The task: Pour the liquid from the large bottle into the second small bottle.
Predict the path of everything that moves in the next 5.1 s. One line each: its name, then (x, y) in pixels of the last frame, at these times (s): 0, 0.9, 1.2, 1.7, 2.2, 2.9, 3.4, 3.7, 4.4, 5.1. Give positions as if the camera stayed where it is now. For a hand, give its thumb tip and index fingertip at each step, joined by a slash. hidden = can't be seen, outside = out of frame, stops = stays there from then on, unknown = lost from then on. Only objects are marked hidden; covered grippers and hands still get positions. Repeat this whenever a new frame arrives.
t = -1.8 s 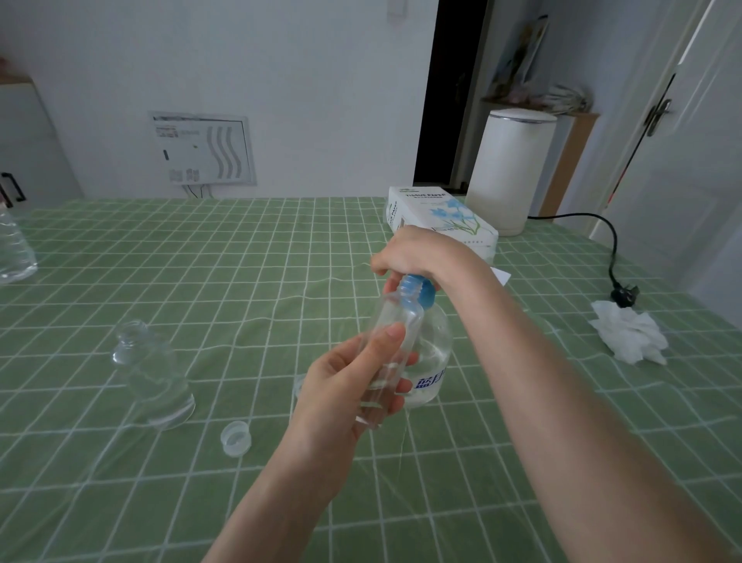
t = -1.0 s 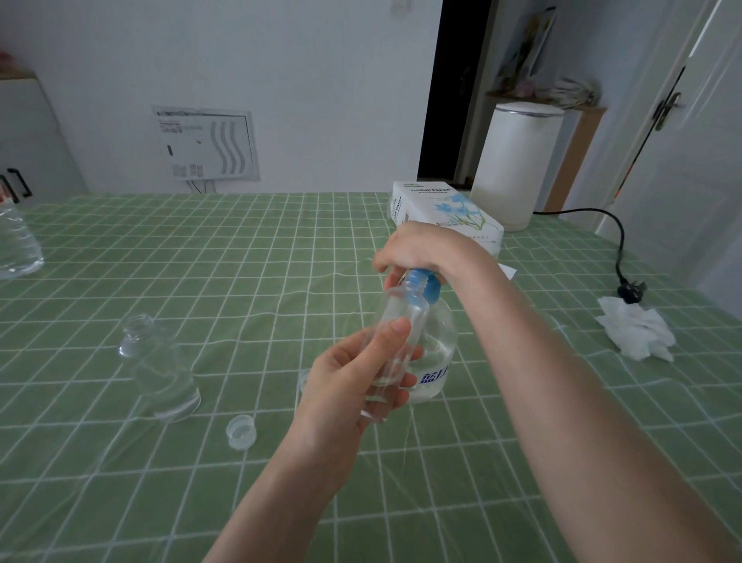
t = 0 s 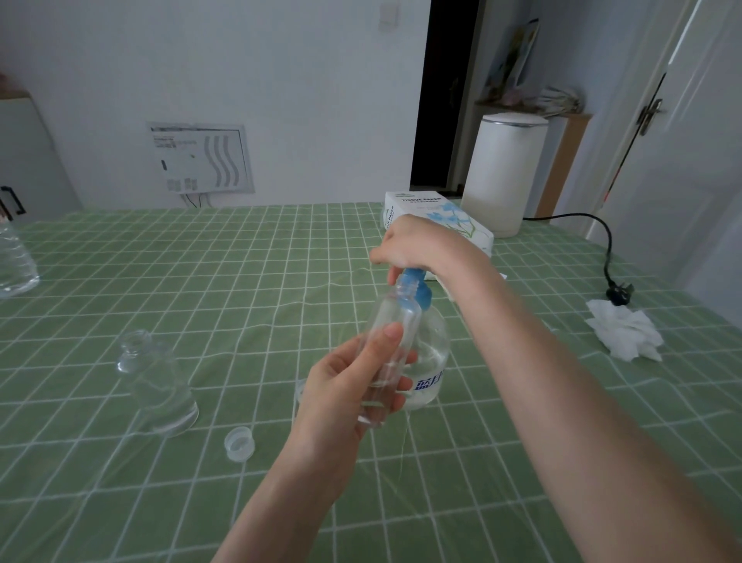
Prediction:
right hand: (379, 257)/(381, 264) (373, 257)/(375, 259) (373, 263)/(375, 264) (378, 256)/(379, 262) (366, 269)/(374, 264) (367, 259)/(373, 260) (370, 263)/(375, 265) (370, 259)/(374, 261) stops

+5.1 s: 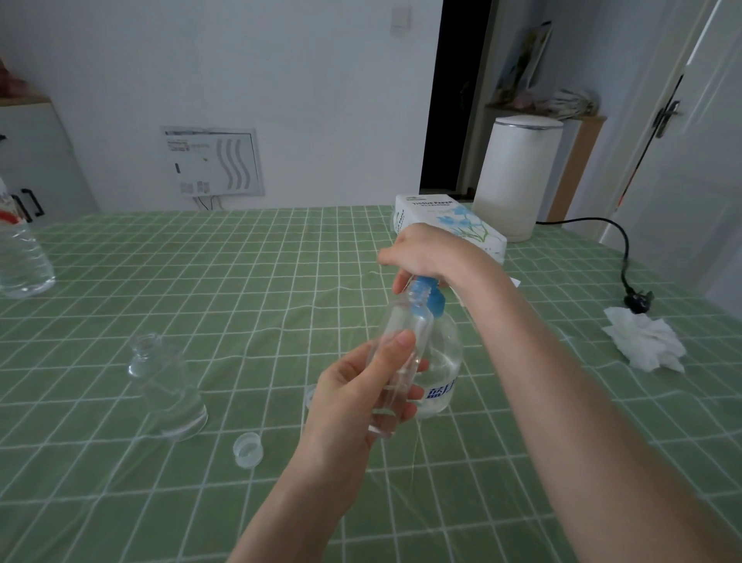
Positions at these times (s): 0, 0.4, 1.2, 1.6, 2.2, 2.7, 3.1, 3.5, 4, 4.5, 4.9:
right hand: (380, 258)/(385, 263) (380, 264)/(385, 266) (375, 264)/(383, 263) (378, 273)/(385, 268) (378, 264)/(382, 267) (384, 259)/(388, 261) (378, 271)/(386, 267) (378, 264)/(387, 266) (375, 278)/(382, 270) stops

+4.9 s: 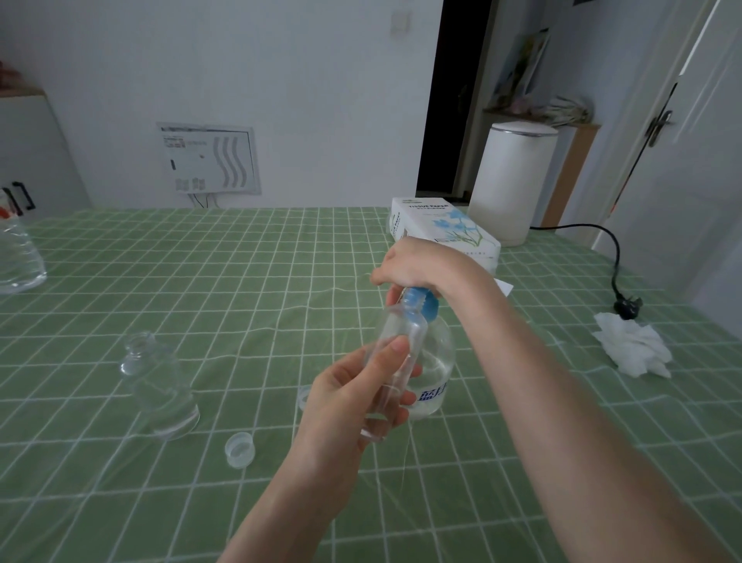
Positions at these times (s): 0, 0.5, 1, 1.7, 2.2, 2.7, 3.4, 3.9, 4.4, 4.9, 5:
right hand: (370, 275)/(379, 274) (373, 273)/(378, 275) (382, 266)/(384, 272) (378, 276)/(381, 274) (374, 283)/(379, 277) (378, 267)/(380, 266) (384, 267)/(384, 266) (375, 281)/(380, 278) (374, 273)/(379, 270) (367, 271)/(377, 271) (367, 272)/(375, 270)

